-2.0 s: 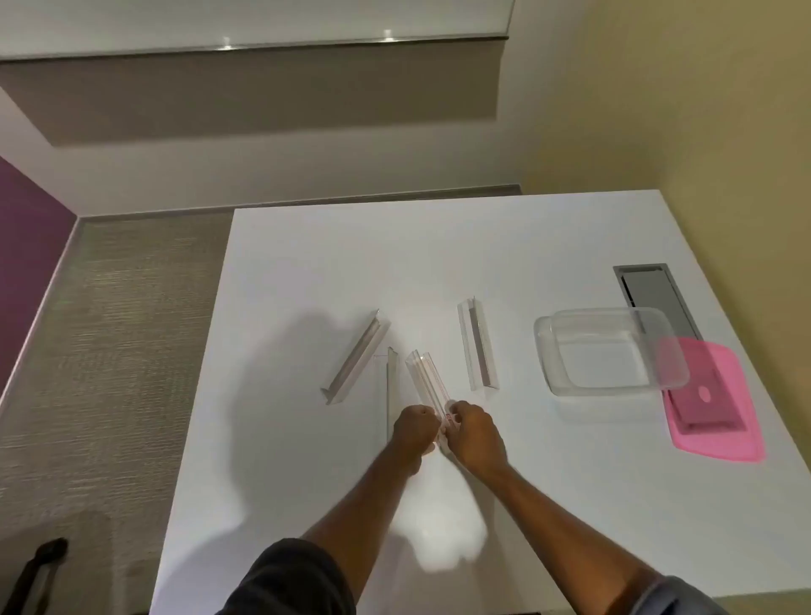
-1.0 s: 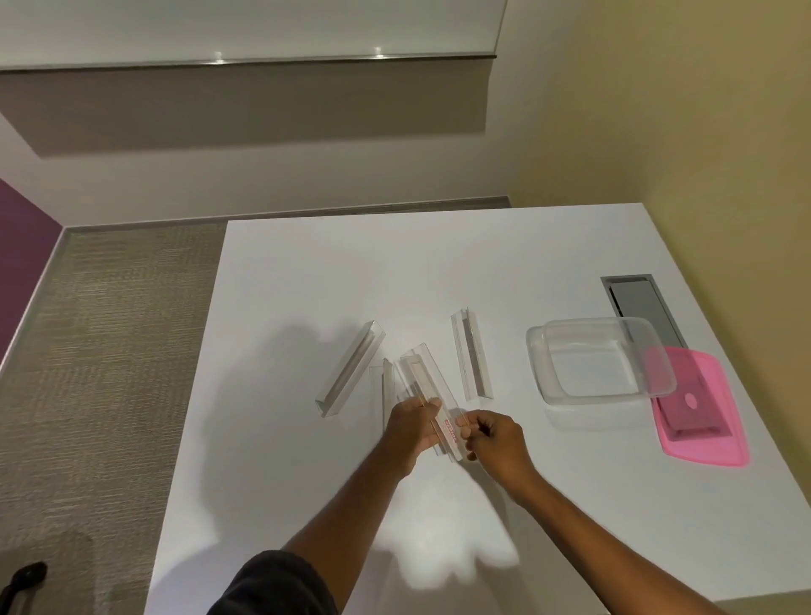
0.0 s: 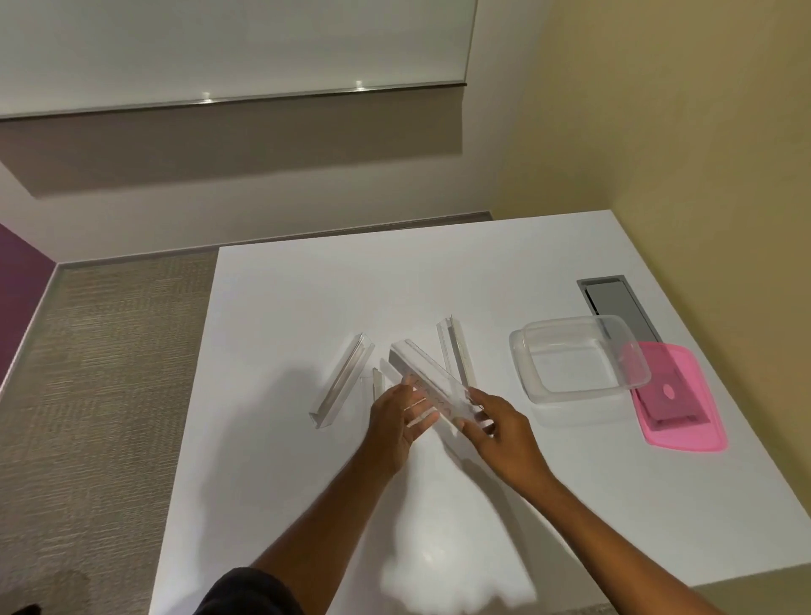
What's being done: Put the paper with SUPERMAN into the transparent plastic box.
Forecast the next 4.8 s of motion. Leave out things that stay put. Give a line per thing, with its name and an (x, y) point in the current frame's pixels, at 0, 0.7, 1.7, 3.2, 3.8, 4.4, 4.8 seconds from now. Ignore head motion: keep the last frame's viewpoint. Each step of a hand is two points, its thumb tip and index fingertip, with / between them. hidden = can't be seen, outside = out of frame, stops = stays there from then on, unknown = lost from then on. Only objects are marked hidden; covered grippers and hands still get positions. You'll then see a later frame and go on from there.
SUPERMAN paper in clear holder: (432, 391) (445, 387) (559, 346) (563, 356) (561, 357) (563, 352) (570, 354)
left hand: (413, 382)/(418, 385) (426, 390)/(428, 388) (523, 356)/(514, 337) (544, 352)/(549, 344) (539, 353)/(547, 340) (556, 343)/(562, 325) (498, 351)/(488, 341)
right hand: (461, 421)/(468, 390) (485, 414)/(480, 398) (603, 383)/(594, 343) (604, 348)/(591, 341) (599, 348)/(589, 341) (592, 347)/(586, 331) (542, 348)/(540, 334)

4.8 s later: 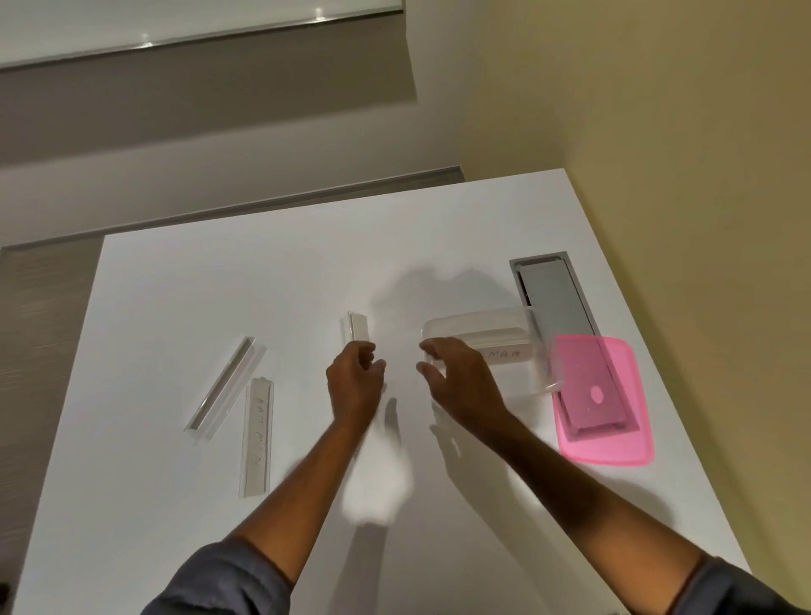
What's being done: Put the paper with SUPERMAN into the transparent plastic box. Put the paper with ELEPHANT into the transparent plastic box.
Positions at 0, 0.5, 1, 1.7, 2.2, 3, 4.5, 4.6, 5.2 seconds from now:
ELEPHANT paper in clear holder: (356, 330) (356, 330) (350, 362) (334, 384) (336, 390) (343, 383) (485, 344) stops
left hand: (380, 362)/(371, 349) (366, 390)/(348, 388) (352, 396)/(342, 395) (304, 406)/(311, 385) (297, 406)/(310, 381) (302, 406)/(314, 368) (439, 360)/(445, 332) (438, 355)/(444, 334) (439, 347)/(447, 340)
right hand: (420, 363)/(423, 344) (368, 405)/(378, 383) (354, 412)/(357, 408) (376, 387)/(369, 370) (385, 381)/(379, 376) (394, 376)/(388, 363) (531, 349)/(524, 333) (529, 347)/(525, 333) (534, 334)/(522, 334)

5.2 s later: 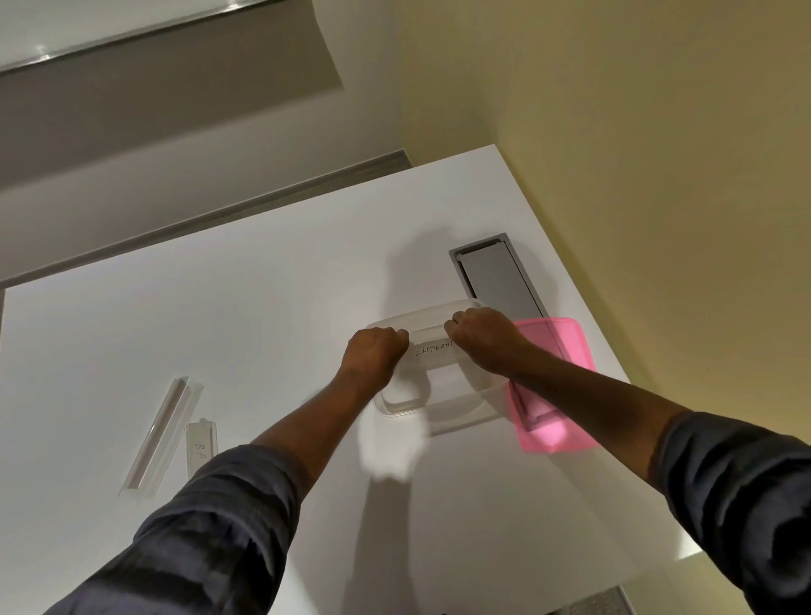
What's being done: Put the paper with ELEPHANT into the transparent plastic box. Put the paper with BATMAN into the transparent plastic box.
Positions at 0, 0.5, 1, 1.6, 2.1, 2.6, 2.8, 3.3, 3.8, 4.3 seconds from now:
BATMAN paper in clear holder: (201, 449) (201, 449) (201, 449) (201, 449) (201, 449) (203, 485) (199, 483) (186, 468) (199, 462) (239, 468)
left hand: (379, 359)/(387, 350) (382, 358)/(389, 348) (382, 357)/(390, 348) (300, 382)/(295, 366) (185, 475)/(174, 461) (189, 503)/(187, 495) (184, 505)/(185, 499) (175, 499)/(181, 489) (193, 483)/(176, 474) (208, 497)/(200, 431)
right hand: (476, 329)/(464, 331) (473, 331)/(464, 334) (475, 330)/(461, 328) (336, 376)/(333, 357) (225, 479)/(232, 457) (200, 516)/(206, 495) (197, 519)/(205, 500) (182, 525)/(210, 483) (223, 511)/(235, 467) (277, 501)/(274, 455)

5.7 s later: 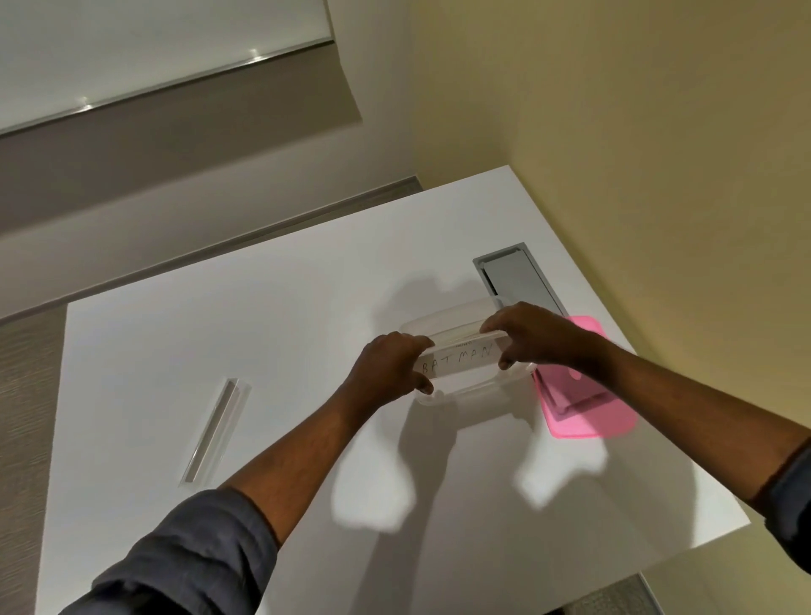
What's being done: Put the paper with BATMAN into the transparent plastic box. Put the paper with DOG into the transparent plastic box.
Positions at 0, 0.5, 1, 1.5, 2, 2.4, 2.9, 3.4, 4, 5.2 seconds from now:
BATMAN paper in clear holder: (459, 358) (469, 357) (476, 369) (475, 372) (477, 375) (467, 376) stops
left hand: (429, 387)/(431, 347) (429, 375)/(432, 352) (437, 384)/(437, 357) (436, 384)/(438, 369) (435, 384)/(439, 366) (421, 349)/(419, 343) (304, 393)/(305, 393) (177, 463)/(177, 449) (181, 474)/(180, 469) (194, 466)/(192, 456)
right hand: (506, 368)/(488, 340) (507, 361)/(492, 336) (512, 367)/(500, 345) (512, 366)/(500, 350) (513, 366)/(496, 350) (470, 354)/(466, 335) (347, 389)/(342, 372) (251, 453)/(255, 438) (194, 464)/(207, 466) (240, 457)/(234, 438)

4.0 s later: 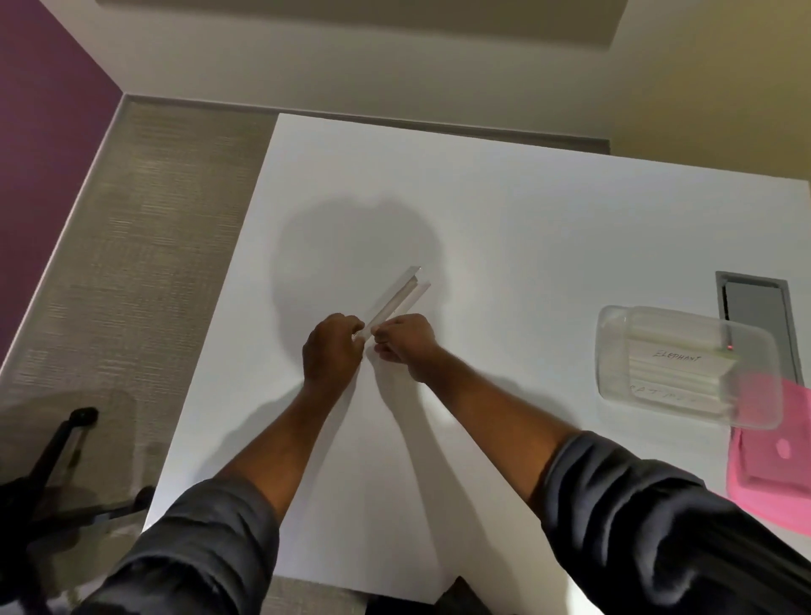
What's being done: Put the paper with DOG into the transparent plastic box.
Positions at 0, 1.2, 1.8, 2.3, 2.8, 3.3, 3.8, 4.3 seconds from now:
DOG paper in clear holder: (392, 308) (376, 319) (395, 348) (419, 350) (492, 349) (650, 359) (763, 374) (756, 387)
left hand: (360, 336)/(358, 330) (372, 334)/(372, 324) (352, 354)/(365, 327) (380, 365)/(387, 331) (454, 365)/(457, 325) (586, 372)/(593, 329) (656, 360)/(686, 333) (655, 367)/(669, 355)
right hand: (375, 333)/(380, 340) (415, 349)/(409, 327) (447, 348)/(431, 337) (456, 353)/(452, 330) (526, 371)/(518, 333) (670, 385)/(650, 344) (770, 399)/(756, 364) (754, 411)/(744, 381)

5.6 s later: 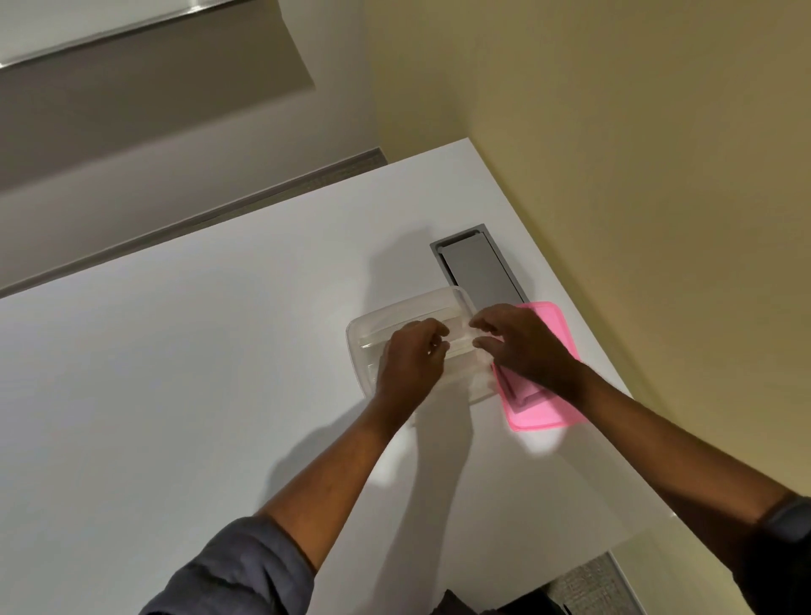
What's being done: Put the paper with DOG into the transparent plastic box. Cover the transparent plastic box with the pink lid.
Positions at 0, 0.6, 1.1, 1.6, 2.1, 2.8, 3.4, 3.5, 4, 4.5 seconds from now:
pink plastic lid: (535, 369) (535, 369) (543, 367) (550, 349) (539, 332) (449, 343) (420, 342) stops
left hand: (447, 346)/(449, 336) (507, 409)/(495, 392) (518, 412)/(499, 393) (586, 426)/(555, 365) (516, 381)/(528, 365) (391, 358)/(377, 346) (358, 370)/(355, 356) (356, 376)/(359, 363) (355, 377)/(350, 356) (355, 375)/(353, 363)
right hand: (482, 341)/(480, 326) (577, 373)/(590, 352) (594, 375)/(597, 377) (591, 340)/(593, 342) (566, 309)/(561, 308) (511, 312)/(509, 314) (475, 310)/(478, 316) stops

